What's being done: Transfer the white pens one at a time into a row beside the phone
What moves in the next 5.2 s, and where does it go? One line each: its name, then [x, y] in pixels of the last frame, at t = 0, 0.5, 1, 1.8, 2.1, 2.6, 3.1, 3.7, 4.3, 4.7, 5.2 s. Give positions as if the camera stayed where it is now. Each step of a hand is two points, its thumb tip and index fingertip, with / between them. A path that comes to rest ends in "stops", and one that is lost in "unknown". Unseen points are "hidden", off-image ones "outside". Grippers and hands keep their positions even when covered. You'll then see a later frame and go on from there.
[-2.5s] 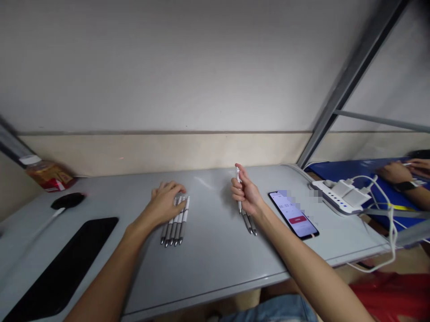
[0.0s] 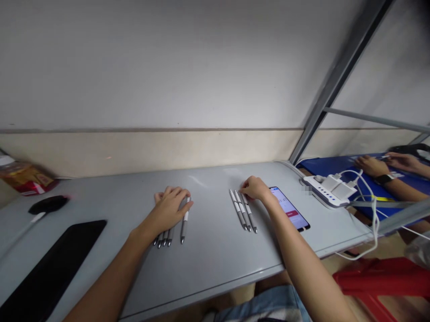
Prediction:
white pen with gray grip: [185, 220] [185, 220] [185, 220] [198, 204] [202, 194] [199, 195] [201, 193] [204, 197] [203, 196] [206, 190] [204, 191]
left hand: [192, 202]/[190, 201] [192, 202]/[191, 202] [191, 205]/[190, 203] [203, 203]/[203, 202] [199, 198]/[200, 198] [187, 198]/[192, 203] [193, 195]/[194, 201] [198, 199]/[198, 202] [198, 198]/[198, 204] [194, 197]/[201, 192] [193, 197]/[199, 193]
right hand: [242, 193]/[242, 195] [242, 194]/[241, 195] [240, 191]/[240, 192] [211, 202]/[205, 195] [215, 192]/[215, 194] [213, 191]/[216, 202] [213, 195]/[213, 190] [215, 197]/[212, 195] [218, 195]/[211, 195] [228, 189]/[221, 187] [224, 189]/[217, 188]

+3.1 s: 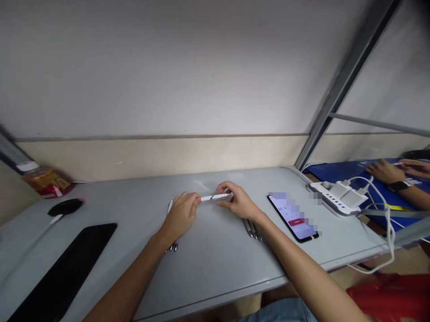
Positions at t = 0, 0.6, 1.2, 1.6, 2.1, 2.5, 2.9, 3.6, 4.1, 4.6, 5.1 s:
left hand: [199, 200]/[200, 206] [204, 204]/[204, 207] [203, 203]/[203, 209] [199, 202]/[207, 197] [199, 202]/[205, 198] [199, 203]/[206, 199] [203, 205]/[204, 208] [202, 202]/[204, 206] [201, 202]/[203, 205] [200, 202]/[201, 207] [197, 203]/[193, 214]
right hand: [219, 201]/[218, 196] [220, 203]/[217, 201] [224, 201]/[216, 200] [233, 194]/[226, 192] [229, 194]/[222, 193] [227, 195]/[219, 194] [217, 200]/[214, 203] [220, 200]/[220, 202] [220, 201]/[219, 200] [220, 197]/[220, 206] [216, 203]/[212, 201]

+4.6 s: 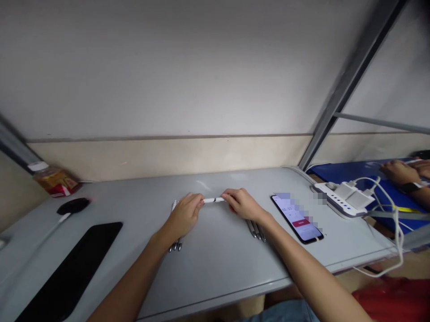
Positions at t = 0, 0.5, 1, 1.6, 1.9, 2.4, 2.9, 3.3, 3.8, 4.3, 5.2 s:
white pen with gray grip: [209, 200] [207, 202] [245, 194] [248, 192] [246, 196] [238, 205] [240, 214] [243, 215] [243, 221] stops
white pen with gray grip: [180, 244] [180, 244] [180, 244] [180, 244] [188, 224] [188, 225] [188, 225] [188, 226] [189, 225] [208, 210] [209, 198]
left hand: [204, 202]/[204, 207] [201, 202]/[197, 214] [200, 197]/[204, 198] [187, 205]/[186, 203] [193, 204]/[189, 202] [194, 206]/[192, 205] [194, 207]/[192, 206] [194, 207]/[193, 208] [196, 211]/[195, 209] [213, 210]/[212, 210] [199, 201]/[201, 208]
right hand: [223, 197]/[224, 206] [220, 203]/[215, 201] [239, 177]/[234, 180] [243, 176]/[240, 169] [241, 176]/[239, 172] [233, 185]/[230, 184] [236, 199]/[234, 195] [238, 199]/[235, 196] [236, 199]/[234, 196] [217, 210]/[211, 207] [222, 197]/[220, 191]

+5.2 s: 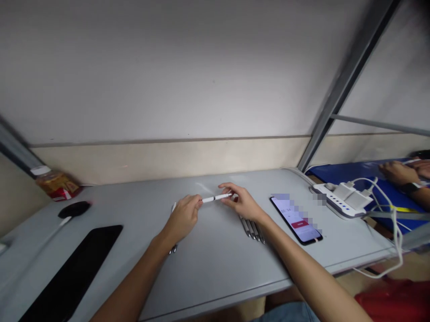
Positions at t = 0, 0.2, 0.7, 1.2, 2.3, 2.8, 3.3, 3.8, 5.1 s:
left hand: [199, 203]/[201, 210] [203, 204]/[203, 210] [205, 205]/[206, 207] [206, 206]/[207, 209] [204, 205]/[210, 203] [207, 208]/[207, 211] [205, 205]/[207, 210] [205, 205]/[207, 209] [198, 206]/[200, 213]
right hand: [222, 199]/[219, 193] [223, 200]/[222, 201] [223, 201]/[220, 201] [224, 204]/[219, 198] [229, 199]/[224, 197] [222, 201]/[223, 208] [225, 199]/[226, 207] [222, 204]/[224, 206] [218, 204]/[216, 209]

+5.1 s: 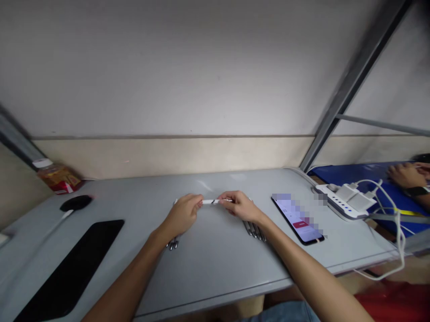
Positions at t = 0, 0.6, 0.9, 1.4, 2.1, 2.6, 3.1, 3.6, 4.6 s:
white pen with gray grip: [209, 201] [232, 194] [242, 194] [242, 193] [243, 194] [230, 206] [234, 213] [239, 213] [241, 216]
white pen with gray grip: [177, 241] [177, 241] [177, 241] [177, 241] [177, 241] [177, 241] [181, 223] [181, 224] [203, 210]
left hand: [199, 203]/[201, 210] [203, 199]/[205, 199] [188, 198]/[187, 199] [185, 200]/[184, 201] [183, 201]/[181, 197] [187, 205]/[185, 200] [187, 204]/[186, 199] [188, 203]/[184, 198] [209, 208]/[205, 213]
right hand: [220, 201]/[217, 206] [235, 180]/[232, 185] [239, 179]/[235, 174] [240, 178]/[235, 171] [239, 178]/[235, 173] [229, 187]/[226, 187] [230, 197]/[231, 195] [231, 197]/[229, 195] [226, 195]/[224, 192]

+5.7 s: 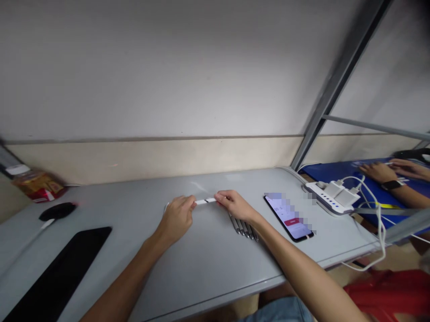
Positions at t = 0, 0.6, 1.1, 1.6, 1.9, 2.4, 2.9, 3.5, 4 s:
left hand: [188, 207]/[194, 211] [199, 205]/[199, 209] [200, 205]/[200, 209] [199, 204]/[199, 210] [200, 205]/[200, 209] [196, 203]/[201, 201] [199, 205]/[200, 207] stops
right hand: [216, 195]/[221, 208] [217, 200]/[216, 197] [217, 200]/[216, 201] [216, 202]/[213, 197] [220, 202]/[216, 202] [229, 195]/[222, 193] [216, 202]/[211, 199] [218, 198]/[218, 204] [219, 197]/[219, 202]

